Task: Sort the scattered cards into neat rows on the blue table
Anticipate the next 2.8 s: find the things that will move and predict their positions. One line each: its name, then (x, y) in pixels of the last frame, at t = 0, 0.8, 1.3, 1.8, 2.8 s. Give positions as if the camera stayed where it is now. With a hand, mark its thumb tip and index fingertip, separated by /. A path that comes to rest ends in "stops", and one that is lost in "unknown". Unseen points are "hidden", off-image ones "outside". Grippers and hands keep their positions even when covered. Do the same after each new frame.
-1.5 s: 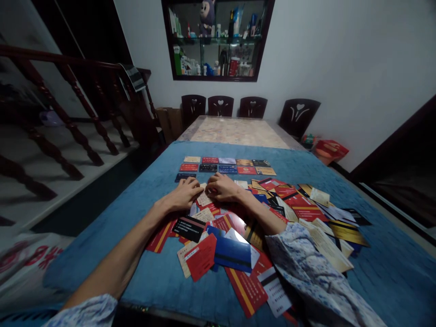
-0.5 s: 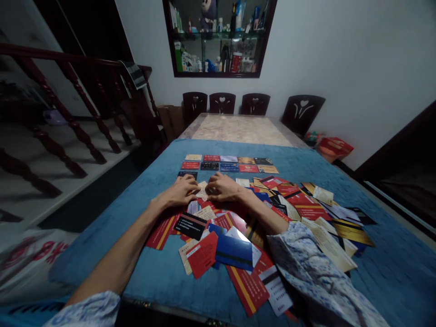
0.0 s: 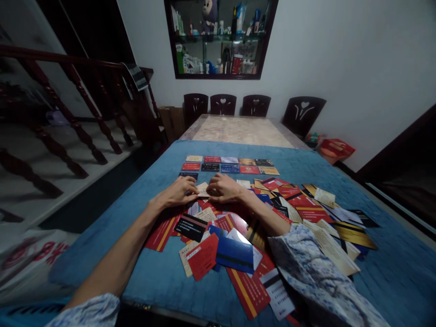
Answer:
cream printed card: (203, 196) (203, 185) (204, 184) (204, 184) (201, 178)
left hand: (197, 196)/(199, 199) (190, 185)/(199, 181) (193, 187)/(200, 180) (193, 186)/(201, 179) (191, 184)/(197, 173)
right hand: (209, 200)/(208, 194) (210, 184)/(207, 180) (215, 189)/(206, 177) (213, 189)/(206, 177) (209, 185)/(206, 173)

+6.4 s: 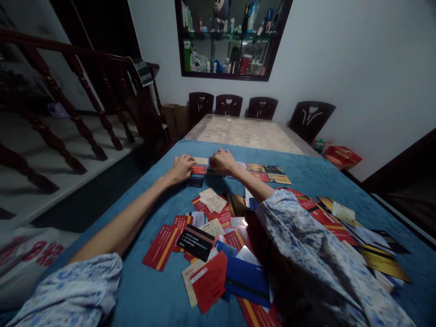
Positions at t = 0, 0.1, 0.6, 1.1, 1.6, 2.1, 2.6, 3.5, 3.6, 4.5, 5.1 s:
cream printed card: (214, 202) (214, 202) (214, 202) (214, 202) (211, 202) (211, 201) (210, 203) (208, 193) stops
left hand: (192, 169)/(198, 167) (192, 171)/(199, 169) (196, 187)/(203, 185) (204, 198)/(212, 194) (204, 204)/(211, 201) (204, 204)/(210, 203) (200, 200)/(206, 199) (196, 194)/(204, 186) (196, 194)/(203, 187) (199, 196)/(203, 184) (200, 198)/(203, 183)
right hand: (213, 165)/(212, 167) (214, 167)/(214, 170) (221, 186)/(220, 186) (216, 207)/(219, 200) (214, 213)/(218, 203) (218, 210)/(218, 204) (220, 205)/(218, 202) (220, 195)/(214, 186) stops

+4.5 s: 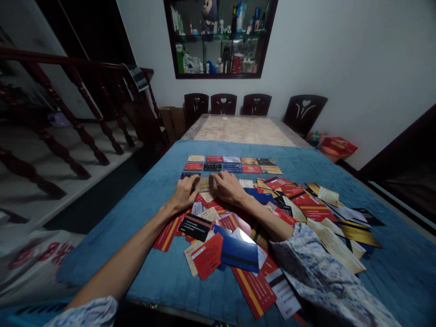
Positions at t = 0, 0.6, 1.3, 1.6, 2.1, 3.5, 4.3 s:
cream printed card: (204, 184) (205, 185) (205, 184) (204, 182) (202, 173) (194, 155) (195, 157)
left hand: (197, 190)/(200, 179) (198, 192)/(200, 178) (197, 190)/(201, 178) (196, 187)/(202, 177) (194, 179)/(199, 171) (189, 161)/(192, 158) (189, 163)/(192, 161)
right hand: (216, 187)/(211, 178) (214, 188)/(211, 179) (213, 190)/(212, 180) (212, 190)/(212, 178) (209, 181)/(209, 171) (202, 160)/(202, 157) (202, 160)/(204, 160)

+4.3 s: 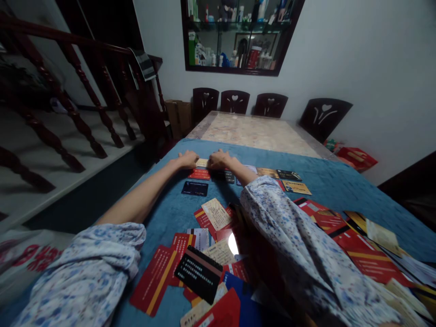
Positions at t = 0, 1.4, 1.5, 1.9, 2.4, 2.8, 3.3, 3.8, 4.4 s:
cream printed card: (217, 213) (217, 213) (217, 213) (217, 213) (217, 213) (217, 213) (211, 213) (210, 208) (209, 208)
left hand: (194, 167)/(198, 165) (197, 161)/(201, 158) (197, 163)/(202, 160) (198, 176)/(205, 174) (204, 197)/(211, 195) (208, 211)/(217, 207) (198, 214)/(212, 210) (203, 213)/(206, 212) (202, 214)/(207, 211)
right hand: (210, 165)/(211, 164) (212, 164)/(210, 164) (213, 163)/(210, 165) (219, 171)/(217, 173) (224, 190)/(221, 191) (221, 209)/(219, 206) (218, 212)/(219, 210) (217, 220)/(216, 208) (219, 216)/(215, 208)

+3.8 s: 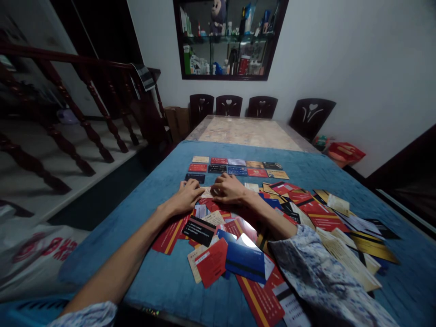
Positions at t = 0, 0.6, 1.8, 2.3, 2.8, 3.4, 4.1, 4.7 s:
cream printed card: (207, 193) (206, 193) (203, 188) (203, 187) (204, 186) (204, 185) stops
left hand: (201, 195)/(204, 195) (201, 197)/(205, 195) (193, 187)/(200, 187) (194, 188)/(202, 184) (194, 189)/(200, 183) (195, 190)/(201, 180) stops
right hand: (213, 200)/(212, 192) (215, 198)/(211, 193) (211, 185)/(214, 189) (214, 186)/(208, 181) (216, 188)/(208, 182) (212, 189)/(209, 181) (212, 191)/(211, 180) (213, 190)/(213, 179)

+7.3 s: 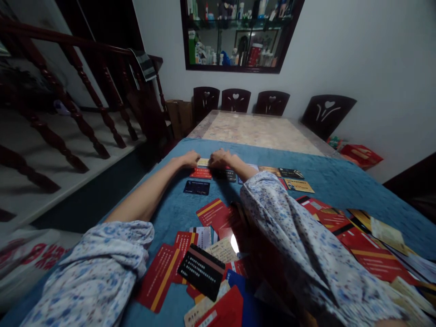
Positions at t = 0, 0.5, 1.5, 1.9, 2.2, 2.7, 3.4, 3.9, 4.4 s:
red card with gold stripe: (213, 214) (213, 214) (213, 214) (213, 214) (213, 214) (213, 214) (211, 210) (210, 209) (209, 206)
left hand: (194, 168)/(199, 164) (194, 167)/(198, 165) (191, 165)/(195, 161) (191, 177)/(196, 175) (192, 186)/(198, 183) (201, 203)/(206, 204) (210, 216)/(207, 216) (209, 216)/(205, 215) (204, 212)/(206, 214)
right hand: (211, 164)/(212, 162) (211, 164)/(212, 161) (212, 164)/(211, 165) (222, 180)/(219, 180) (224, 191)/(222, 192) (218, 207)/(216, 206) (219, 210)/(214, 205) (217, 213)/(213, 203) (214, 206)/(213, 203)

